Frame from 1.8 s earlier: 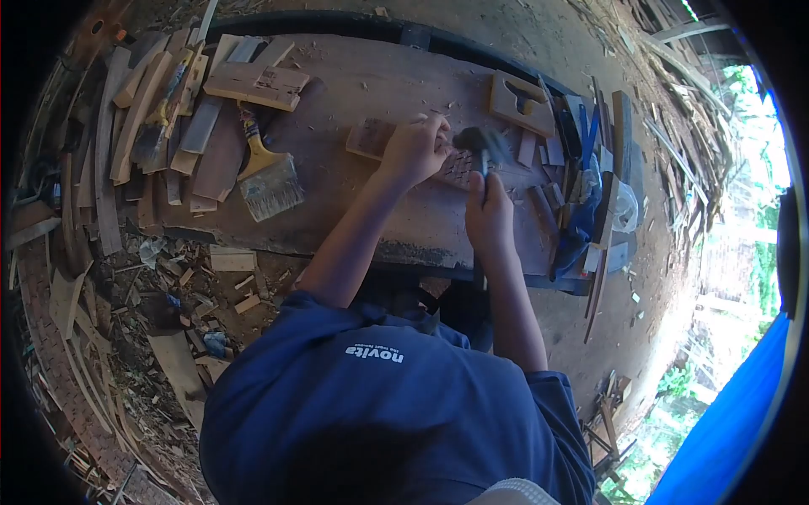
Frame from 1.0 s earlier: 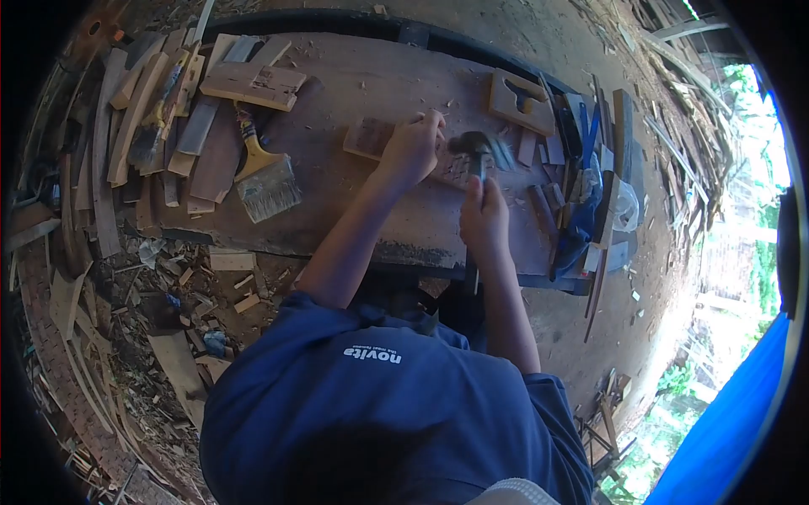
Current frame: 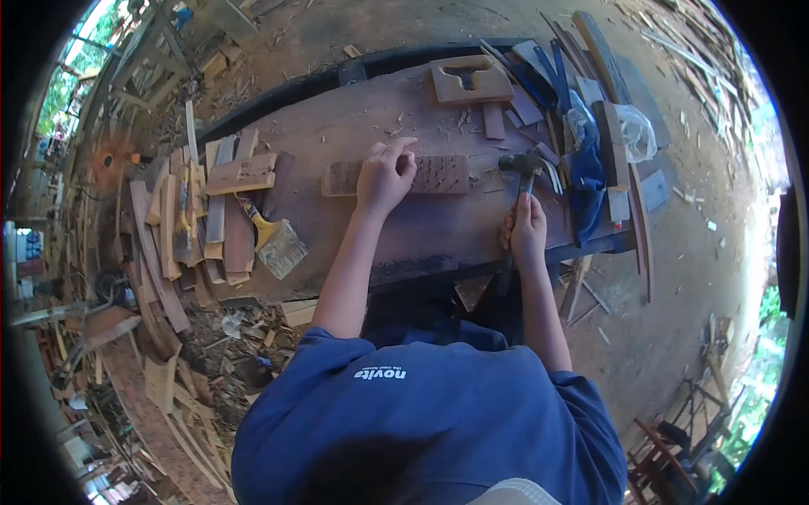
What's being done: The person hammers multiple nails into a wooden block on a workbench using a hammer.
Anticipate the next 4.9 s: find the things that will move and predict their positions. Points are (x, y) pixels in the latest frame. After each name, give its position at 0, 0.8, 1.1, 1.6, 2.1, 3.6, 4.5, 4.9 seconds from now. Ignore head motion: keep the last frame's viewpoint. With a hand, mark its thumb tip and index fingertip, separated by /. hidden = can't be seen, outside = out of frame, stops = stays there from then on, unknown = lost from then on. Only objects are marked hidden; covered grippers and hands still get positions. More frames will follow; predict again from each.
claw hammer: (526, 181) (498, 180) (435, 166) (420, 169) (472, 163) (532, 163) stops
small metal nail: hidden hidden hidden hidden hidden hidden (464, 78) (383, 162)
left hand: (413, 158)/(415, 144) (416, 164)/(410, 166) (412, 170)/(400, 154) (410, 169)/(402, 147) (411, 169)/(408, 158) (475, 80)/(471, 76) (459, 80)/(454, 79) (378, 165)/(378, 161)
right hand: (526, 193)/(516, 210) (494, 198)/(488, 210) (436, 183)/(439, 186) (424, 187)/(439, 194) (464, 183)/(467, 192) (530, 173)/(519, 187) stops

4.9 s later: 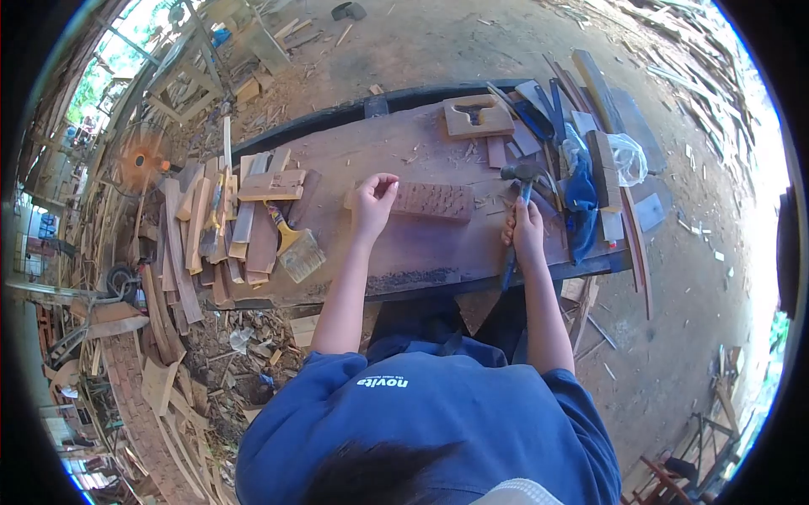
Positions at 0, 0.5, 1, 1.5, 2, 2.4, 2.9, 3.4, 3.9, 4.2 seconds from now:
claw hammer: (526, 188) (526, 191) (525, 190) (524, 192) (502, 182) (428, 186) (428, 193) (433, 188) stops
small metal nail: (398, 182) (406, 187) (414, 189) stops
left hand: (394, 184)/(394, 181) (401, 189)/(400, 188) (411, 190)/(407, 190) (418, 188)/(414, 191) (417, 189)/(407, 192) (414, 190)/(400, 196) stops
right hand: (521, 196)/(514, 208) (519, 198)/(514, 210) (520, 197)/(515, 209) (517, 198)/(513, 208) (496, 198)/(493, 209) (427, 202)/(439, 210) (422, 208)/(436, 214) (428, 206)/(443, 213) stops

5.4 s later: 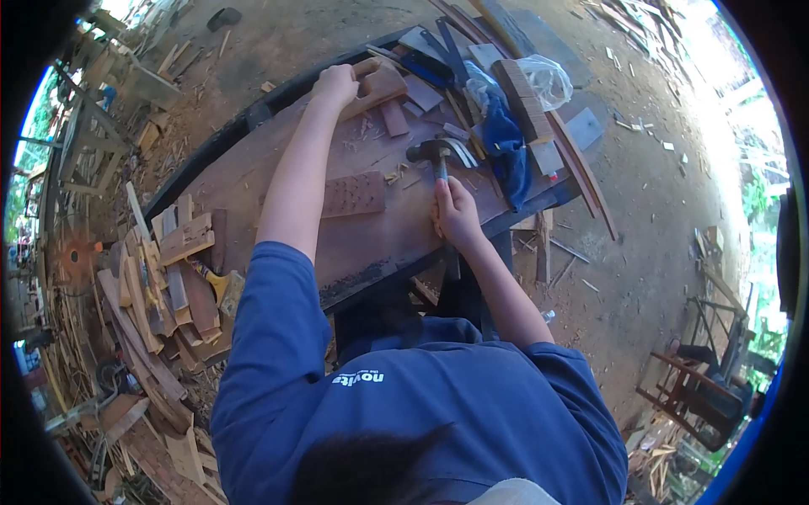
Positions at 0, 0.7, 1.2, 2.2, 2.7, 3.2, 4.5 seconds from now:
small metal nail: hidden hidden (355, 71) (291, 140) (278, 221) (280, 224) (294, 231)
left hand: (353, 84)/(347, 81) (355, 67)/(353, 70) (354, 70)/(356, 71) (290, 142)/(297, 146) (273, 223)/(279, 225) (281, 229)/(283, 225) (291, 232)/(289, 232)

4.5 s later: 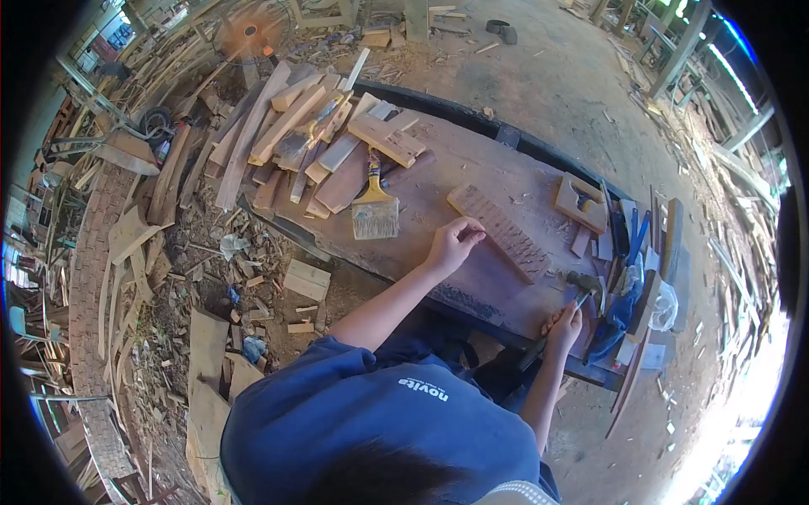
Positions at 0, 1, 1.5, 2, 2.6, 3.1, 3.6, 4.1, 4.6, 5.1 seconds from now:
claw hammer: (583, 297) (584, 297) (583, 293) (575, 291) (570, 266) (530, 248) (526, 251) (561, 271) (588, 245) (545, 223)
wooden block with nail holes: (498, 234) (498, 234) (498, 234) (498, 234) (498, 234) (498, 234) (498, 234) (499, 240) (519, 220) (520, 221)
small metal nail: (484, 235) (511, 233) (510, 237) (512, 234) (509, 235) (502, 231) hidden hidden hidden (521, 205)
left hand: (481, 232)/(481, 231) (510, 232)/(510, 229) (507, 235)/(510, 230) (512, 234)/(510, 229) (508, 237)/(506, 231) (502, 236)/(500, 229) (502, 236)/(500, 229) (506, 233)/(505, 220) (522, 204)/(520, 191) (520, 211)/(518, 205)
right hand: (576, 301)/(565, 310) (575, 300)/(565, 309) (575, 299)/(565, 307) (567, 301)/(559, 310) (564, 280)/(561, 292) (522, 258)/(528, 257) (519, 265)/(526, 255) (543, 280)/(546, 275) (575, 252)/(574, 269) (538, 232)/(542, 232)

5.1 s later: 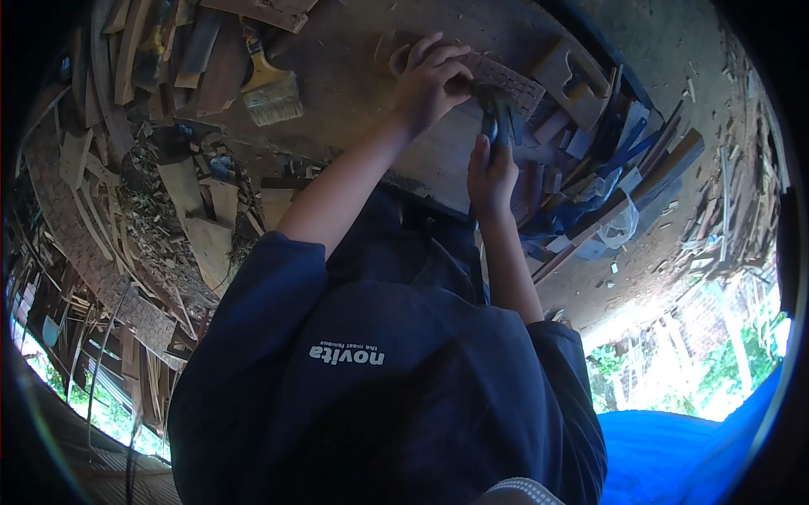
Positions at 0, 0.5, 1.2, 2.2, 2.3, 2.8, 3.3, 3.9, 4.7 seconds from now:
claw hammer: (496, 125) (529, 157) (506, 180) (508, 176) (514, 166) (500, 131) (489, 129) (488, 132) (521, 190)
wooden block with nail holes: (478, 72) (469, 71) (469, 71) (469, 71) (469, 71) (469, 71) (469, 71) (469, 71) (465, 88)
left hand: (469, 90)/(466, 83) (407, 119)/(410, 111) (462, 91)/(457, 82) (480, 92)/(472, 77) (478, 93)/(469, 79) (472, 95)/(463, 76) (472, 96)/(463, 79) (473, 97)/(463, 78) (473, 120)/(476, 90)
right hand: (479, 140)/(489, 132) (510, 171)/(503, 178) (496, 192)/(496, 198) (495, 190)/(496, 199) (498, 182)/(498, 189) (479, 147)/(488, 139) (473, 149)/(485, 140) (472, 152)/(484, 143) (511, 198)/(516, 191)

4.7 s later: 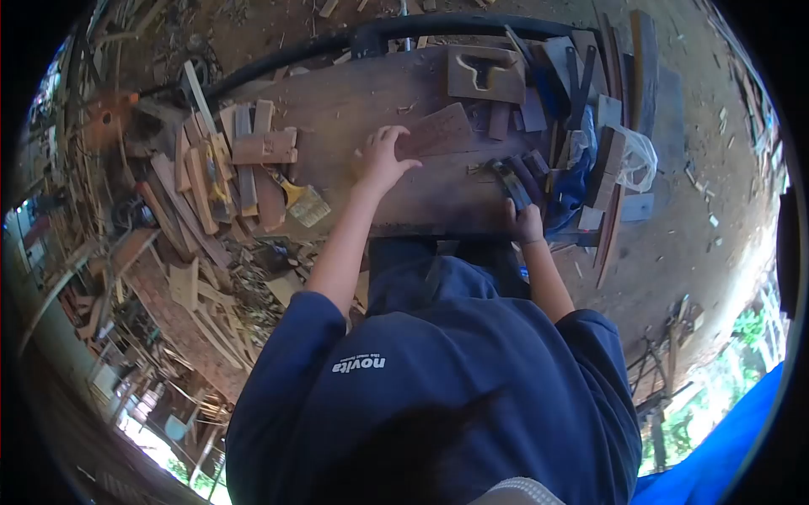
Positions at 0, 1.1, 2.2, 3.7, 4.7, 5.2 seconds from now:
small metal nail: hidden hidden (378, 159) (399, 149) (405, 137) (403, 136)
left hand: (416, 159)/(404, 138) (433, 91)/(438, 87) (379, 159)/(373, 160) (397, 151)/(393, 148) (402, 138)/(399, 139) (402, 141)/(401, 140)

